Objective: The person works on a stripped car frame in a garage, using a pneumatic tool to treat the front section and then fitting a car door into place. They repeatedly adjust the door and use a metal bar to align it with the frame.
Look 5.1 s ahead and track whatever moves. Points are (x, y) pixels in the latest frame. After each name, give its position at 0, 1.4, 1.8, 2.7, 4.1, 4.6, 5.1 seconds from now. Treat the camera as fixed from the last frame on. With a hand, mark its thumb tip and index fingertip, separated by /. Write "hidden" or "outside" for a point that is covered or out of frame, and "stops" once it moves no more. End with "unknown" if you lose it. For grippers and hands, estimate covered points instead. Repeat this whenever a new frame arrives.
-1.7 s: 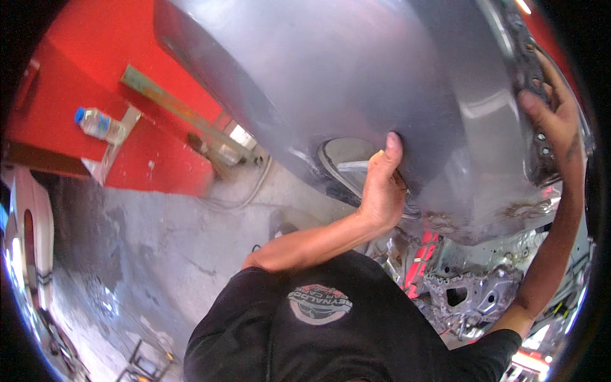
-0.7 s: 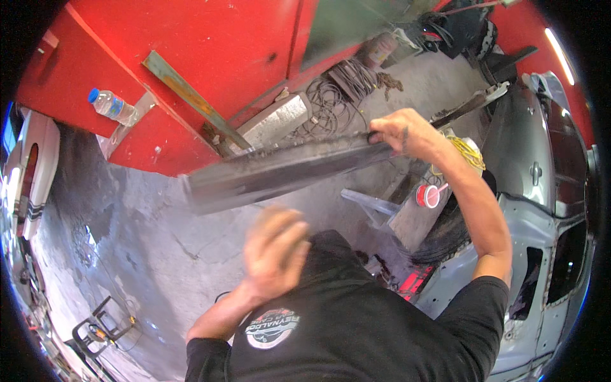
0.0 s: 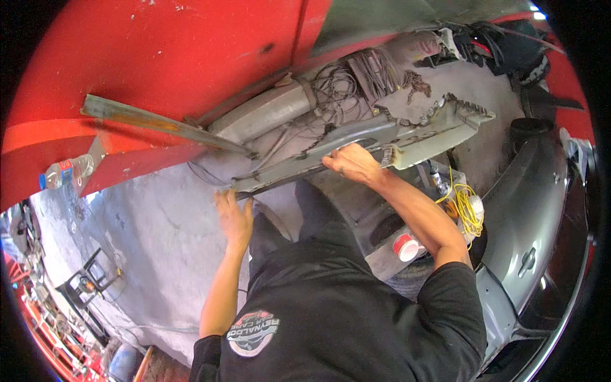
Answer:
gray car quarter panel: (348, 151) (273, 91) (266, 93) (253, 96) (310, 147) stops
left hand: (249, 202)/(234, 190) (228, 177)/(211, 165) (242, 220)/(235, 215) (243, 228)/(237, 224) (265, 159)/(269, 154) (331, 265)/(336, 261) outside
right hand: (335, 163)/(334, 161) (257, 118)/(256, 118) (251, 111)/(250, 110) (241, 121)/(241, 120) (296, 243)/(300, 239) (304, 293)/(309, 289) (315, 375)/(320, 373)

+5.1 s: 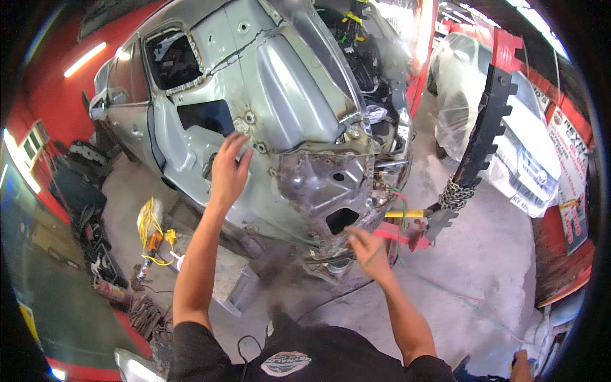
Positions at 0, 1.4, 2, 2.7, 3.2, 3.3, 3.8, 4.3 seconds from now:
left hand: (250, 154)/(248, 140) (276, 118)/(276, 97) (275, 118)/(276, 98) (275, 116)/(277, 98) (275, 116)/(276, 97) (275, 116)/(276, 97) (275, 115)/(277, 97) (274, 105)/(272, 89)
right hand: (354, 239)/(351, 230) (352, 88)/(355, 84) (345, 83)/(355, 87) (329, 74)/(346, 84) (328, 76)/(348, 84) (329, 76)/(350, 83) (350, 85)/(364, 90) (415, 272)/(410, 278)

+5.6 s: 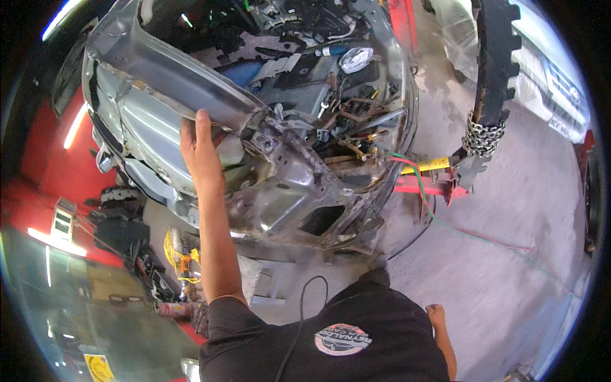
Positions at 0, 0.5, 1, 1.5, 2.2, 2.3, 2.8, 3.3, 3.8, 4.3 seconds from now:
long metal pry bar: (374, 122) (374, 122) hidden hidden hidden hidden hidden (380, 103) (361, 114) (389, 138)
left hand: (202, 112)/(204, 106) (199, 120)/(197, 115) (206, 121)/(200, 116) (204, 125)/(199, 119) (201, 122)/(197, 121) (201, 121)/(198, 121) (200, 123)/(197, 133) (207, 119)/(210, 136) (203, 121)/(202, 121) (335, 251)/(345, 234)
right hand: (429, 306)/(429, 308) (437, 258)/(436, 260) (460, 231)/(459, 234) (452, 240)/(451, 243) (450, 243)/(449, 245) (448, 242)/(448, 245) (400, 125)/(395, 116) (388, 118)/(382, 113) (415, 93)/(413, 91) (485, 217)/(493, 208)

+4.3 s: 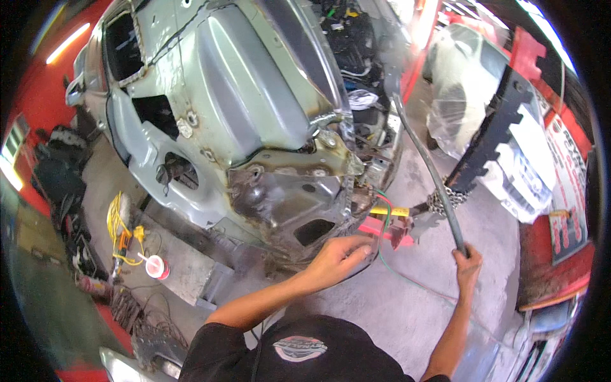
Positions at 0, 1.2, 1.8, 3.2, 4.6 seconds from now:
long metal pry bar: (434, 177) hidden (122, 284) (47, 332) hidden
left hand: (368, 254)/(373, 242) (247, 249)/(269, 248) (244, 259)/(273, 251) (252, 295)/(266, 268) (265, 298)/(275, 265)
right hand: (457, 251)/(462, 246) (227, 381)/(260, 359) outside/(244, 372) (200, 369)/(231, 345) (209, 373)/(240, 338)

